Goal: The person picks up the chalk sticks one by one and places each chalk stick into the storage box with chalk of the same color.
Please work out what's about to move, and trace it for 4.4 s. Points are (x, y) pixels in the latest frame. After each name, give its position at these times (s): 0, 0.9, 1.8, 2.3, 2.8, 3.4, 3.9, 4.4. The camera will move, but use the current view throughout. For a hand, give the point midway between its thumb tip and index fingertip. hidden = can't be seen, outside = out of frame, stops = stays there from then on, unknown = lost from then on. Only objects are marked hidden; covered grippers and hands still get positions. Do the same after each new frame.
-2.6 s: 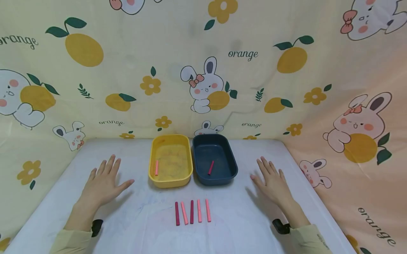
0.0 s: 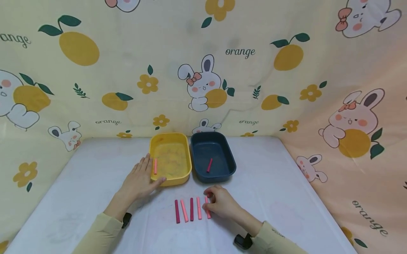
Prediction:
pink chalk stick: (207, 207) (209, 208) (207, 204) (205, 190) (188, 170) (173, 161) (164, 162) (164, 164)
right hand: (207, 201) (208, 202) (209, 197) (207, 182) (192, 162) (177, 154) (168, 155) (168, 158)

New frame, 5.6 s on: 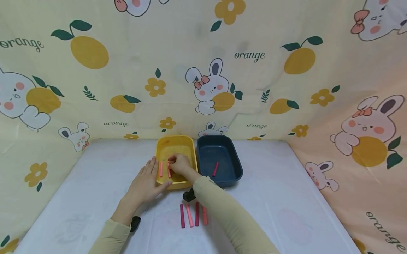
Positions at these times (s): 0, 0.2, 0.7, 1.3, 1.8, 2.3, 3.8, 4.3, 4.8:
right hand: (172, 163) (173, 162) (175, 158) (191, 161) (204, 178) (207, 195) (203, 209) stops

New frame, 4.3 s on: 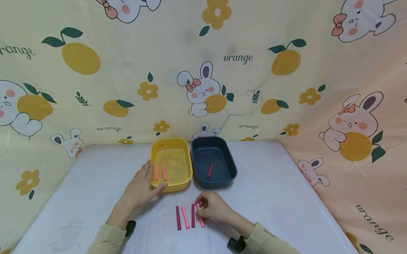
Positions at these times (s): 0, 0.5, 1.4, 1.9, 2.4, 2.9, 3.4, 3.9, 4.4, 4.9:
pink chalk stick: (200, 215) (201, 215) (192, 195) (184, 181) (173, 168) (166, 166) (166, 168) (167, 170) stops
right hand: (200, 209) (200, 208) (195, 187) (187, 172) (177, 160) (169, 158) (169, 163) stops

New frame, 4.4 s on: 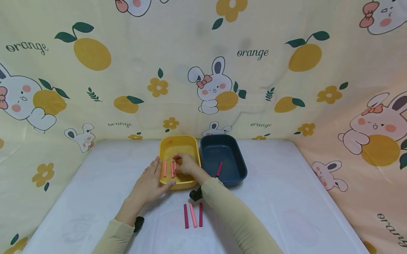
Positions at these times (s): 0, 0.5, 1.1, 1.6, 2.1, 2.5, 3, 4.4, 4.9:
right hand: (177, 165) (178, 162) (181, 159) (194, 163) (201, 185) (203, 202) (204, 208) (200, 212) (201, 210)

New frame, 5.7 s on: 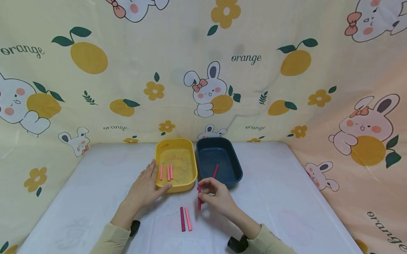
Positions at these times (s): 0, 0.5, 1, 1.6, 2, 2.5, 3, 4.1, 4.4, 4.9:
dark red chalk stick: (199, 198) (208, 173) (211, 165) (207, 166) (205, 168) stops
right hand: (202, 190) (213, 165) (215, 157) (211, 160) (209, 162) (208, 165) (208, 166) (210, 164) (207, 172) (200, 196)

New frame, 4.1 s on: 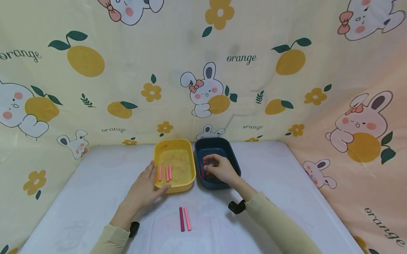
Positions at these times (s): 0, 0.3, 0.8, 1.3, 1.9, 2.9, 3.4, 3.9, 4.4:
pink chalk stick: (188, 219) (188, 219) (188, 219) (188, 219) (187, 218) (187, 219) (187, 219) (186, 214) (183, 200)
right hand: (208, 163) (205, 172) (198, 196) (188, 212) (187, 214) (188, 216) (188, 215) (188, 208) (184, 191)

